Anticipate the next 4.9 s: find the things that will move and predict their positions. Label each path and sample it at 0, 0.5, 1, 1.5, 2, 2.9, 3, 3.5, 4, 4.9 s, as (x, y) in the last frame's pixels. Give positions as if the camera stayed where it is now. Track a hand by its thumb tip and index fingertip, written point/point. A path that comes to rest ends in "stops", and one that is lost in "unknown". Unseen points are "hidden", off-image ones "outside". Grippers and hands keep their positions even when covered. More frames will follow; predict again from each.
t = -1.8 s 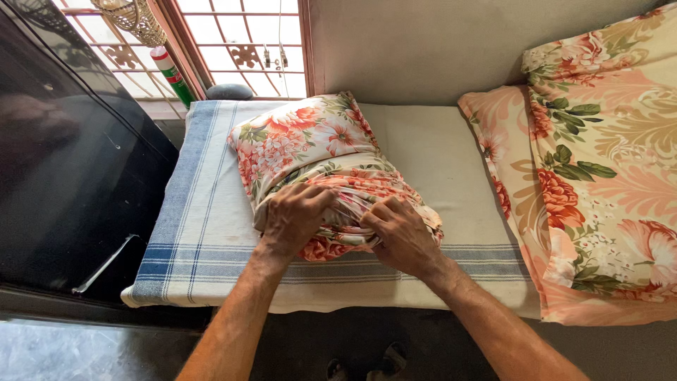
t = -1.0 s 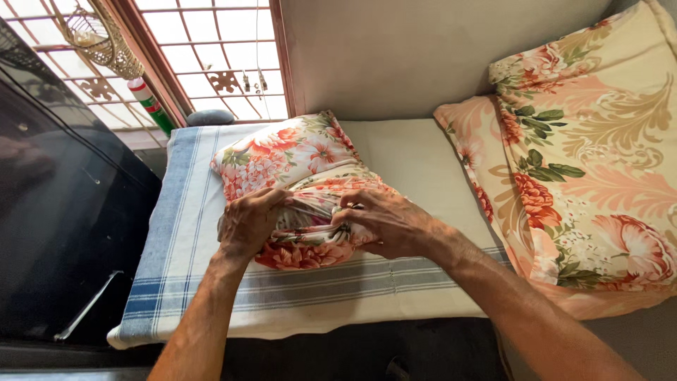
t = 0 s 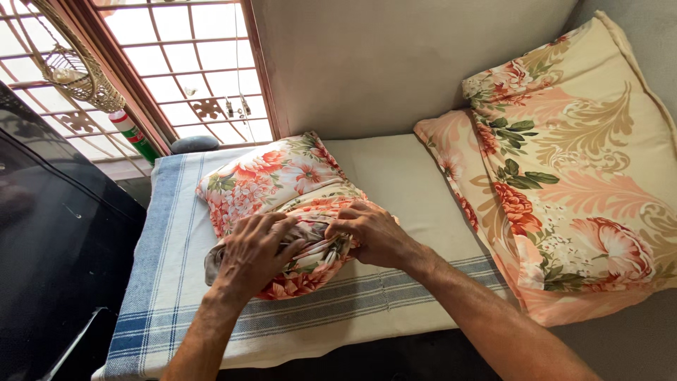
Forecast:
floral pillowcase: (290, 203) (288, 201) (287, 202) (284, 199) (288, 191) (292, 189) (292, 189) (297, 189) (302, 190) (303, 189)
pink and white patchwork pillow: (286, 249) (279, 247) (279, 245) (290, 240) (297, 225) (298, 218) (298, 218) (305, 217) (309, 220) (305, 226)
left hand: (302, 246)/(294, 220) (315, 240)/(319, 215) (322, 250)/(322, 217) (318, 237)/(323, 215) (297, 221)/(305, 203) (297, 222)/(287, 206) (299, 222)/(287, 208) (305, 223)/(292, 209) (319, 237)/(320, 199) (334, 237)/(342, 194)
right hand: (343, 259)/(328, 237) (343, 255)/(332, 234) (347, 258)/(337, 236) (348, 254)/(343, 236) (346, 245)/(333, 228) (354, 248)/(333, 217) (354, 247)/(339, 213) (356, 243)/(357, 202) (357, 239)/(356, 200) (353, 232)/(348, 196)

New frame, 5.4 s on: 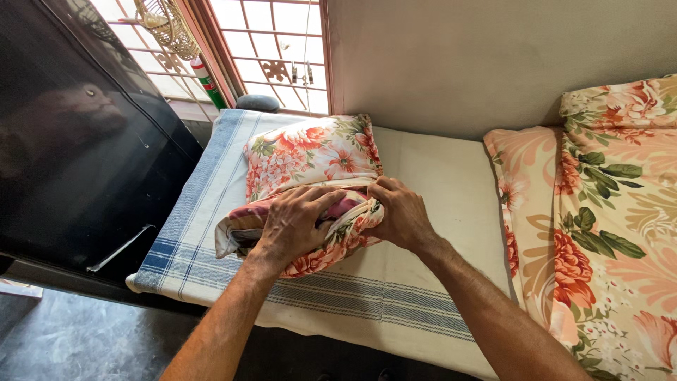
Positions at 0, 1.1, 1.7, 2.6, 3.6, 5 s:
floral pillowcase: (313, 178) (317, 176) (316, 176) (315, 172) (316, 166) (321, 164)
pink and white patchwork pillow: (301, 215) (305, 211) (303, 211) (306, 204) stops
left hand: (337, 224)/(342, 193) (326, 207)/(341, 191) (324, 208)/(341, 188) (322, 201)/(336, 182) (345, 209)/(338, 175) (359, 196)/(347, 174)
right hand: (357, 233)/(365, 194) (373, 234)/(371, 209) (389, 226)/(376, 211) (391, 229)/(377, 207) (386, 221)/(383, 206) (385, 223)/(392, 204)

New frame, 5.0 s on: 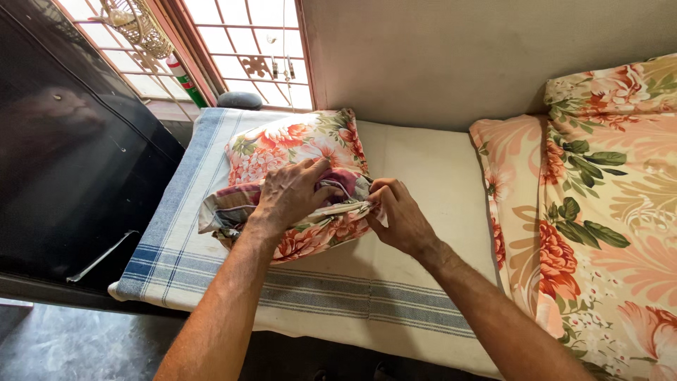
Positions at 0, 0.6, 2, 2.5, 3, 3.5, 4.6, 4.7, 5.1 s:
pink and white patchwork pillow: (289, 198) (288, 199) (286, 200) (286, 201) (283, 201) (283, 206) (290, 218) stops
left hand: (339, 190)/(326, 169) (342, 190)/(324, 173) (342, 180)/(341, 181) (341, 180)/(338, 180) (344, 178)/(336, 180) (343, 180)/(336, 182) (340, 192)/(337, 190) (342, 196)/(339, 193) (355, 217)/(352, 199)
right hand: (367, 216)/(373, 197) (373, 208)/(372, 198) (374, 204)/(384, 200) (373, 211)/(379, 192) (369, 194)/(387, 199) (362, 197)/(381, 195) (380, 208)/(376, 202) (380, 210)/(375, 203) (382, 213)/(377, 209)

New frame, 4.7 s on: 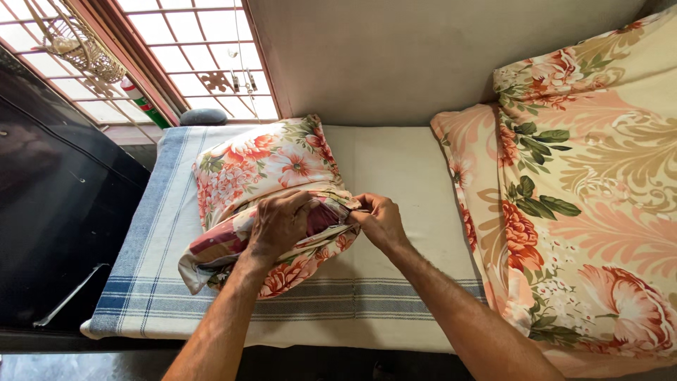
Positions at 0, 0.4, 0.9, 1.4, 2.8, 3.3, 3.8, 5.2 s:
floral pillowcase: (271, 181) (270, 182) (275, 184) (276, 184) (278, 184) (276, 187) (276, 188) (262, 212)
pink and white patchwork pillow: (264, 232) (267, 234) (271, 235) (271, 240) (262, 242) (263, 245) (269, 251) (285, 281)
left hand: (313, 203)/(310, 201) (327, 222)/(322, 205) (352, 234)/(336, 203) (349, 214)/(341, 214) (322, 211)/(323, 205) (329, 218)/(331, 210) (329, 226)/(336, 216) (223, 281)/(242, 264)
right hand: (352, 213)/(348, 206) (354, 215)/(350, 212) (356, 220)/(351, 211) (360, 212)/(359, 217) (351, 214)/(355, 216) (344, 221)/(354, 223) (346, 222)/(356, 221) (343, 258)/(365, 242)

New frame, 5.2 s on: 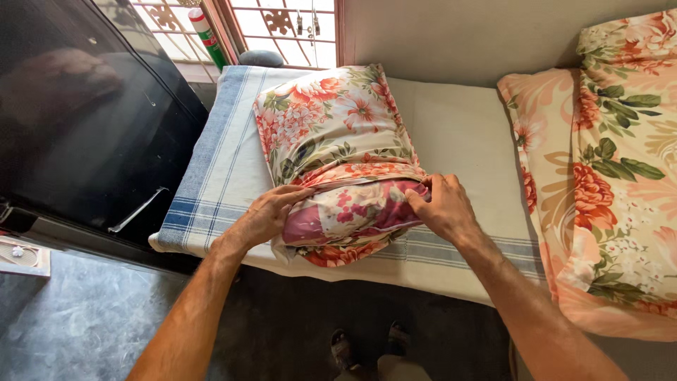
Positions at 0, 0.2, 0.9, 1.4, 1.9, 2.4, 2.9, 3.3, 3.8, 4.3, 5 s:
floral pillowcase: (336, 143) (333, 145) (327, 142) (330, 144) (332, 140) (335, 129) (337, 133) (336, 133) (335, 138) (336, 151) (333, 152)
pink and white patchwork pillow: (352, 212) (347, 217) (343, 225) (346, 226) (349, 228) (353, 223) (362, 227) (358, 230) (353, 232) stops
left hand: (295, 206)/(313, 191) (294, 206)/(312, 196) (292, 219)/(307, 201) (299, 213)/(310, 200) (327, 210)/(314, 203) (327, 183)/(318, 182) (329, 185)/(320, 184) (327, 187)/(319, 185) (319, 206)/(320, 195) (329, 281)/(317, 217) (303, 269)/(296, 224)
right hand: (411, 194)/(429, 184) (405, 203)/(419, 176) (394, 221)/(410, 192) (387, 209)/(403, 190) (378, 196)/(397, 199) (379, 181)/(397, 184) (401, 172)/(410, 186) (399, 174)/(408, 186) (387, 205)/(399, 194) (362, 245)/(379, 199) (354, 256)/(376, 202)

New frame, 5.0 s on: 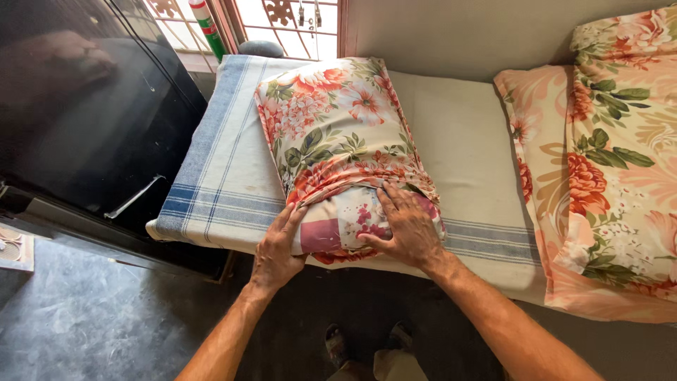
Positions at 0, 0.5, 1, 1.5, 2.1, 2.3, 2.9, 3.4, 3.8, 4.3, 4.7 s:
floral pillowcase: (341, 138) (346, 129) (336, 124) (334, 118) (334, 115) (333, 114) (332, 113) (329, 112) (332, 112) (334, 115) (334, 121)
pink and white patchwork pillow: (354, 220) (362, 201) (358, 175) (363, 163) (363, 157) (361, 157) (364, 164) (360, 162) (362, 162) (362, 167) (355, 180)
left hand: (308, 254)/(303, 209) (325, 215)/(311, 181) (332, 191)/(311, 154) (345, 189)/(342, 167) (346, 191)/(342, 166) (344, 192)/(339, 170) (332, 199)/(329, 182) (334, 195)/(315, 182) (334, 177)/(294, 160) (312, 183)/(309, 178) (304, 193)/(301, 185)
right hand: (360, 240)/(382, 188) (349, 232)/(363, 172) (340, 183)/(354, 148) (341, 156)/(352, 134) (341, 151)/(350, 134) (339, 150)/(348, 130) (338, 145)/(347, 130) (341, 140)/(357, 129) (342, 141)/(356, 129) (339, 148)/(355, 131) (335, 165)/(350, 147)

